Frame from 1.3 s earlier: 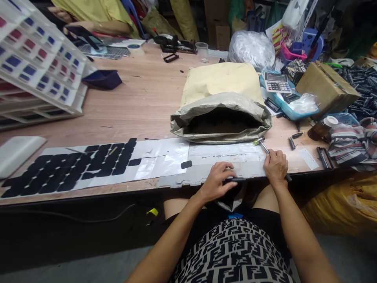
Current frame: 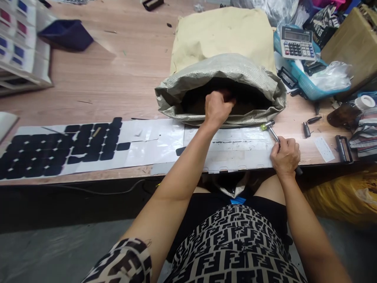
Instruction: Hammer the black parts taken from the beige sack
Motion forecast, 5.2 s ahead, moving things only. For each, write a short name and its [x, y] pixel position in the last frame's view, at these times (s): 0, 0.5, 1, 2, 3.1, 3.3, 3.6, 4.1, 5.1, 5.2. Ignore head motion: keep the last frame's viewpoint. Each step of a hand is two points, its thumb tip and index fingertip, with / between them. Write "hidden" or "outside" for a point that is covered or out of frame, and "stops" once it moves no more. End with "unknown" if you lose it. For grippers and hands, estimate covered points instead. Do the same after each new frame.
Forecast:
small hammer with yellow tip: [277, 140] [277, 140] [259, 148] [284, 139] [282, 140] [283, 140] [283, 141] [283, 141] [262, 144] [262, 143]
black plastic part: [229, 97] [240, 138] [241, 136] [242, 142] hidden hidden hidden hidden hidden hidden
left hand: [233, 102]/[231, 98] [239, 140]/[240, 135] [239, 139]/[242, 135] [240, 143]/[241, 141] [220, 94]/[211, 95] unknown
right hand: [277, 144]/[278, 138] [278, 144]/[278, 137] [264, 152]/[260, 145] [284, 143]/[285, 138] [284, 144]/[285, 139] [284, 145]/[285, 139] [284, 144]/[285, 140] [284, 145]/[285, 140] [265, 148]/[261, 141] [264, 147]/[260, 140]

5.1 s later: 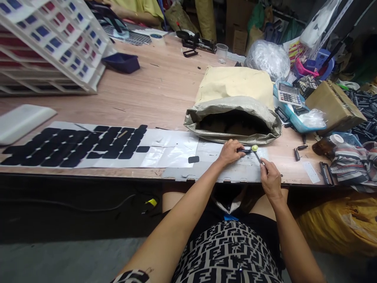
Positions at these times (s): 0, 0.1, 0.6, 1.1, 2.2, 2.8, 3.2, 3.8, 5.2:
small hammer with yellow tip: [260, 161] [260, 160] [272, 159] [276, 159] [276, 161] [276, 160] [260, 160] [260, 159] [278, 161]
black plastic part: [244, 149] [245, 150] [244, 151] [239, 185] hidden hidden hidden hidden hidden
left hand: [245, 153]/[244, 150] [245, 153]/[245, 151] [244, 154]/[244, 151] [240, 185]/[240, 181] [231, 128]/[227, 126] [243, 153]/[244, 150] [244, 152]/[245, 150] [244, 153]/[244, 150] [234, 133]/[233, 133]
right hand: [263, 164]/[260, 158] [262, 163]/[259, 157] [272, 161]/[272, 157] [277, 162]/[277, 158] [276, 163]/[277, 159] [277, 162]/[276, 157] [263, 163]/[260, 156] [263, 162]/[261, 157] [278, 164]/[278, 160]

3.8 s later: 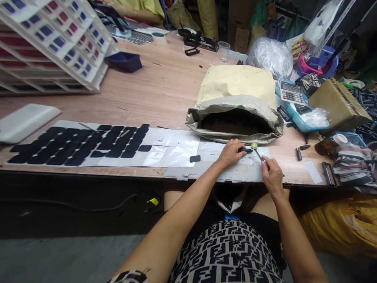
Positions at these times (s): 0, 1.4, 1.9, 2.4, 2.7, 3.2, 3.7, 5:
small hammer with yellow tip: [261, 159] [279, 161] stops
left hand: [245, 153]/[245, 150] [235, 133]/[234, 133] unknown
right hand: [265, 162]/[262, 157] [279, 164]/[280, 160] stops

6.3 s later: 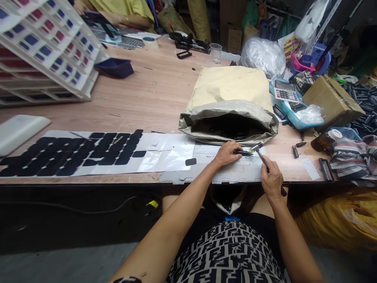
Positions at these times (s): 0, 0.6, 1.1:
small hammer with yellow tip: [265, 162] [260, 159] [273, 157]
right hand: [267, 165]/[264, 155] [263, 164]/[257, 154] [275, 161]/[271, 153]

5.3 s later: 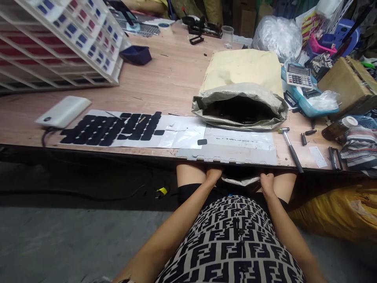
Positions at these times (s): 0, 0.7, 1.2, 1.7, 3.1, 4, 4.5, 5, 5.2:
black plastic part: hidden hidden [250, 127] [249, 144] [250, 144] hidden hidden hidden hidden
white woven sack: [240, 180] [242, 166] stops
right hand: [261, 175]/[260, 176] [293, 154]/[292, 151] [290, 151]/[292, 149] unknown

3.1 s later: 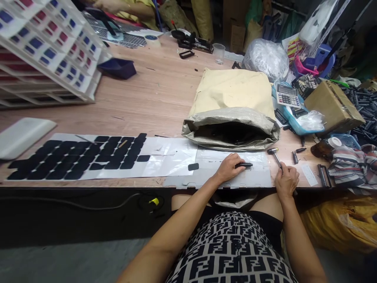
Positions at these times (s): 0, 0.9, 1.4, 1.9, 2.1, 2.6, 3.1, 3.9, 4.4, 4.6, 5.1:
small hammer with yellow tip: [279, 164] [279, 164] [279, 165] [279, 165] [279, 165] [263, 178] [258, 174] [281, 167] stops
left hand: [244, 167]/[245, 164] [245, 187]/[245, 187] [238, 144]/[238, 145] [242, 161]/[243, 161] [243, 165]/[243, 162] [241, 166]/[242, 162] [242, 166]/[243, 162] [242, 168]/[243, 166] unknown
right hand: [282, 171]/[282, 164] [279, 171]/[281, 163] [279, 170]/[281, 163] [279, 170]/[281, 163] [279, 170]/[281, 163] [264, 181]/[263, 172] [260, 179]/[257, 167] [281, 170]/[280, 162] stops

